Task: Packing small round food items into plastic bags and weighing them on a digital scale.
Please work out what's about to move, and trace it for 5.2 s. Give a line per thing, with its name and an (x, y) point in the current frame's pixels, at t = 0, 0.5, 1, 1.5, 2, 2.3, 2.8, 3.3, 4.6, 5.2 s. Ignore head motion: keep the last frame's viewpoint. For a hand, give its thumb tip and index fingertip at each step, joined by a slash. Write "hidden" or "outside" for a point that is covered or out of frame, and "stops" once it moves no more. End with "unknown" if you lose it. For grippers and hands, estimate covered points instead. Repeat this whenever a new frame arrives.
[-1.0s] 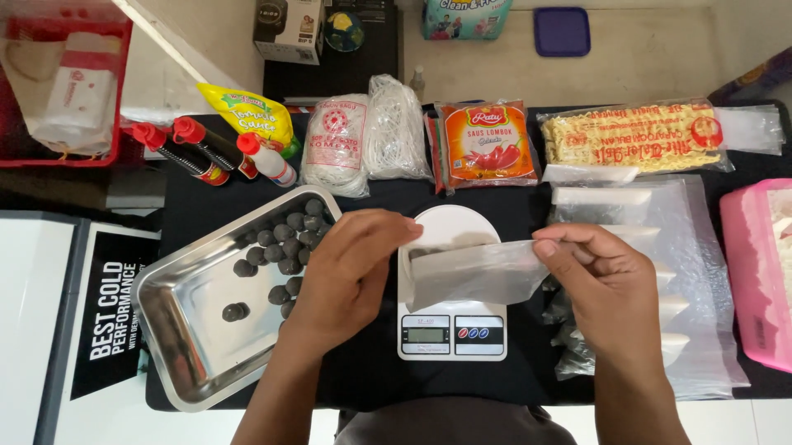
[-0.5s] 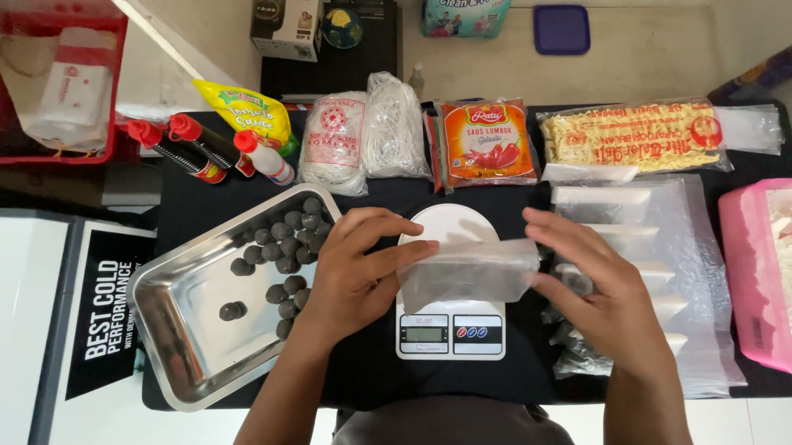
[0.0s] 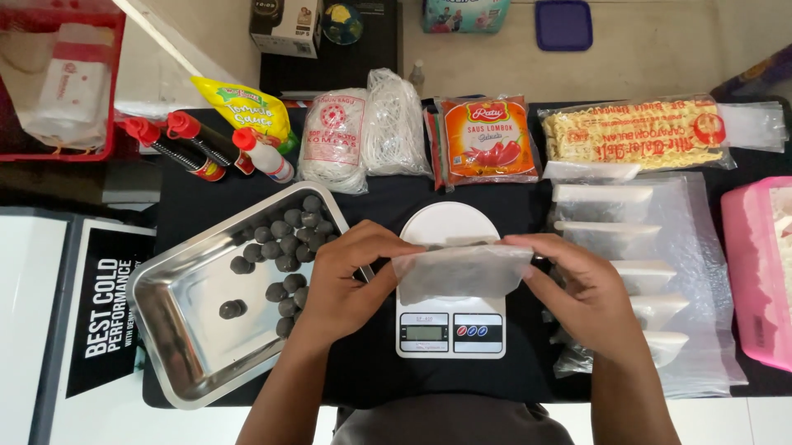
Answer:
left hand: (410, 257)/(421, 247) (412, 256)/(426, 248) (404, 267)/(420, 231) (413, 262)/(415, 242) (402, 257)/(426, 255) (416, 272)/(429, 261) (414, 276)/(421, 249) (406, 275)/(439, 265) (402, 275)/(430, 262) (409, 281)/(432, 271)
right hand: (525, 271)/(511, 241) (519, 261)/(514, 246) (527, 262)/(522, 244) (527, 265)/(521, 256) (542, 252)/(532, 220) (509, 278)/(502, 270) (517, 281)/(513, 262) (522, 266)/(518, 242) (525, 267)/(522, 244) (502, 272)/(493, 258)

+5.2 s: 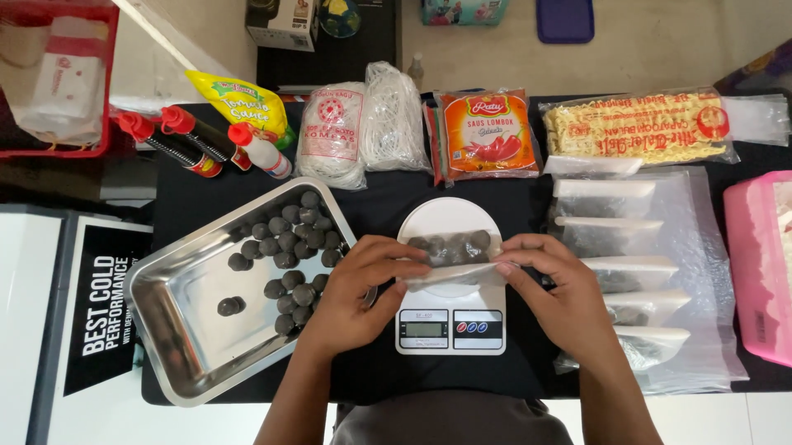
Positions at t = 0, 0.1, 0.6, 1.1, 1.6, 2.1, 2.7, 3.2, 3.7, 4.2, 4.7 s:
clear plastic bag of dark round balls: (453, 257) (452, 256) (452, 256) (451, 256) (454, 256) (451, 296) (465, 297) (475, 308) (503, 327) (524, 319) (683, 351)
left hand: (408, 278)/(431, 267) (418, 290)/(431, 265) (411, 271)/(423, 265) (421, 290)/(433, 257) (419, 288)/(440, 270) (409, 277)/(416, 281) (437, 280)/(448, 260) (446, 299)/(451, 262) (465, 297)/(476, 296) (478, 290)/(497, 292) (646, 327)/(644, 331)
right hand: (501, 268)/(493, 253) (506, 266)/(497, 254) (505, 266)/(504, 250) (504, 265)/(504, 258) (495, 291)/(487, 269) (497, 274)/(486, 278) (526, 258)/(511, 258) (536, 264)/(521, 282) (575, 297)/(539, 285) (591, 285)/(556, 295) (767, 331)/(714, 320)

